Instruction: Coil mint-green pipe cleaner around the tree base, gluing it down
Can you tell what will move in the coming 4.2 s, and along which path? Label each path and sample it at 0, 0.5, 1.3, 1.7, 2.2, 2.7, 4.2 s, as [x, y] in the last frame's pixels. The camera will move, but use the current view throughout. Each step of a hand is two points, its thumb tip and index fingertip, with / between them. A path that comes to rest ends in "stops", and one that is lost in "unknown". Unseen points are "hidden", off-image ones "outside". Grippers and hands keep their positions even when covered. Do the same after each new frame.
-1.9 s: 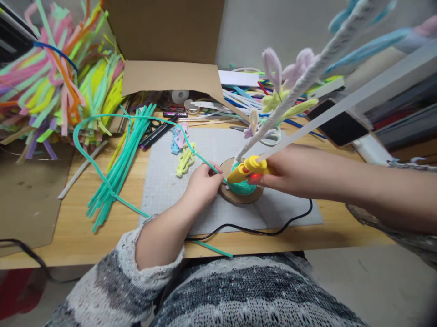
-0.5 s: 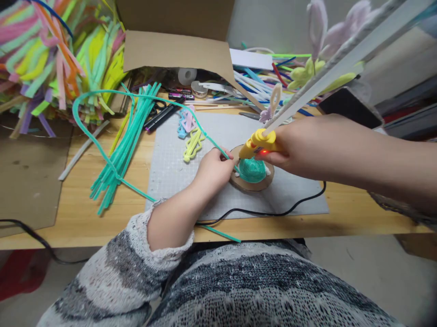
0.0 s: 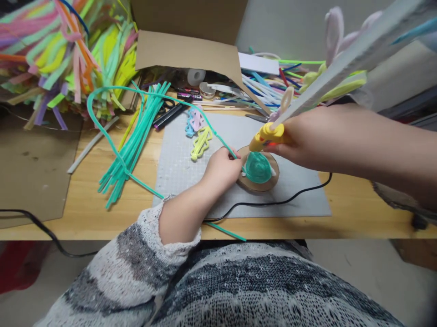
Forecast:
yellow hot glue gun: [268, 135] [256, 137] [257, 143] [265, 151] [310, 166] hidden [319, 164]
long mint-green pipe cleaner: [102, 88] [103, 90] [103, 90] [104, 89] [105, 87] [106, 83] [114, 89]
left hand: [237, 162]/[240, 158] [238, 162]/[239, 158] [237, 161]/[239, 157] [238, 161]/[239, 157] [237, 161]/[239, 157] [237, 159]/[235, 157] [244, 152]/[244, 157]
right hand: [265, 146]/[286, 146] [245, 147]/[274, 149] [252, 156]/[282, 154] [264, 163]/[284, 165] [299, 176]/[298, 179] unknown

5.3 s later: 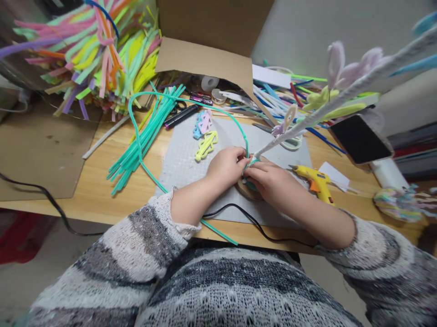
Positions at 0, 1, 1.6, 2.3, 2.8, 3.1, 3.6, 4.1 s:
long mint-green pipe cleaner: [137, 95] [147, 90] [147, 88] [148, 90] [145, 91] [144, 92] [152, 86] [155, 86]
left hand: [248, 160]/[246, 165] [236, 167]/[242, 170] [242, 182]/[242, 176] [244, 178]/[245, 175] [246, 179]/[244, 177] [245, 179]/[245, 176] [245, 179]/[245, 177] [242, 169]/[252, 151]
right hand: [252, 177]/[241, 180] [251, 180]/[240, 179] [251, 177]/[249, 178] [254, 178]/[253, 176] [271, 167]/[259, 164] [259, 168]/[248, 162] [267, 169]/[253, 160] [268, 169]/[255, 160]

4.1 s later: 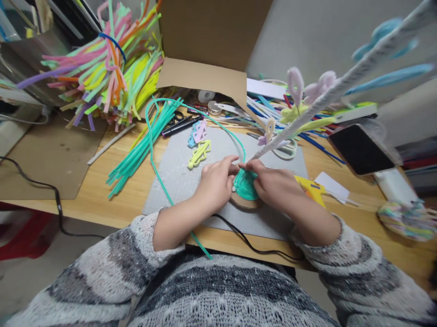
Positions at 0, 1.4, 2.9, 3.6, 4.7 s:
long mint-green pipe cleaner: [150, 103] [153, 102] [155, 99] [154, 99] [160, 102]
left hand: [231, 178]/[240, 160] [225, 187]/[238, 164] [227, 195]/[238, 168] [240, 177]/[245, 171] [236, 167]/[232, 169]
right hand: [257, 178]/[246, 168] [243, 184]/[243, 167] [242, 184]/[243, 167] [243, 184]/[245, 166] [243, 188]/[245, 160]

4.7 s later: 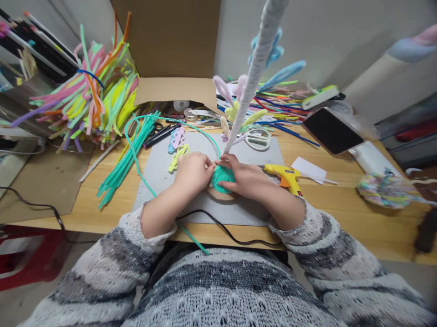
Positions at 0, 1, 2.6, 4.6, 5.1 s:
left hand: [211, 165]/[209, 168] [196, 182]/[211, 182] [216, 176]/[217, 168] [218, 177]/[215, 174] [219, 177]/[215, 164]
right hand: [221, 184]/[219, 158] [222, 184]/[218, 160] [280, 184]/[295, 192] unknown

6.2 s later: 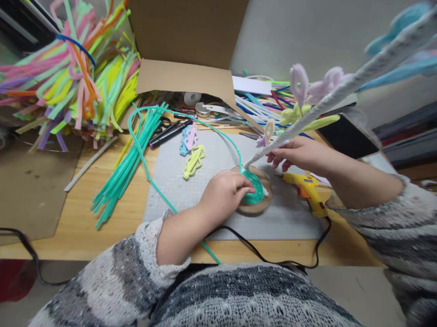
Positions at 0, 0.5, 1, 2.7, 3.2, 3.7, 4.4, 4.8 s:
long mint-green pipe cleaner: [134, 111] [128, 114] [133, 108] [330, 46] [377, 206] [407, 177] [370, 195] [359, 180]
left hand: [253, 188]/[253, 194] [240, 178]/[226, 188] [163, 160]/[157, 151] [244, 137]/[243, 147] [247, 163]/[247, 161] [256, 191]/[267, 179] [240, 176]/[239, 175] [242, 180]/[240, 178]
right hand: [267, 154]/[271, 162] [238, 173]/[240, 185] [230, 182]/[228, 189] unknown

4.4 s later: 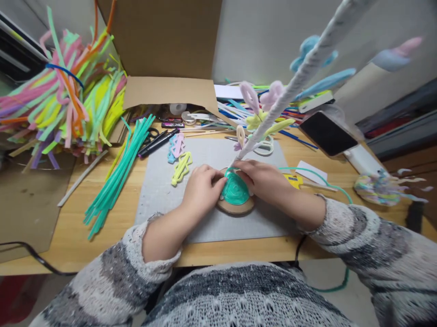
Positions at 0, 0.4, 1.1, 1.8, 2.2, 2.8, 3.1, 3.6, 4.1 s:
long mint-green pipe cleaner: [338, 188] [327, 175] [322, 178] [320, 189] [315, 189] [327, 181] [318, 188] [319, 179] [332, 189]
right hand: [238, 172]/[231, 169] [237, 175]/[233, 175] [238, 173]/[236, 177] [234, 174]/[232, 172] [230, 170]/[230, 169] [238, 172]/[239, 173] [241, 171]/[236, 166] [301, 197]/[299, 205] [295, 203]/[296, 200]

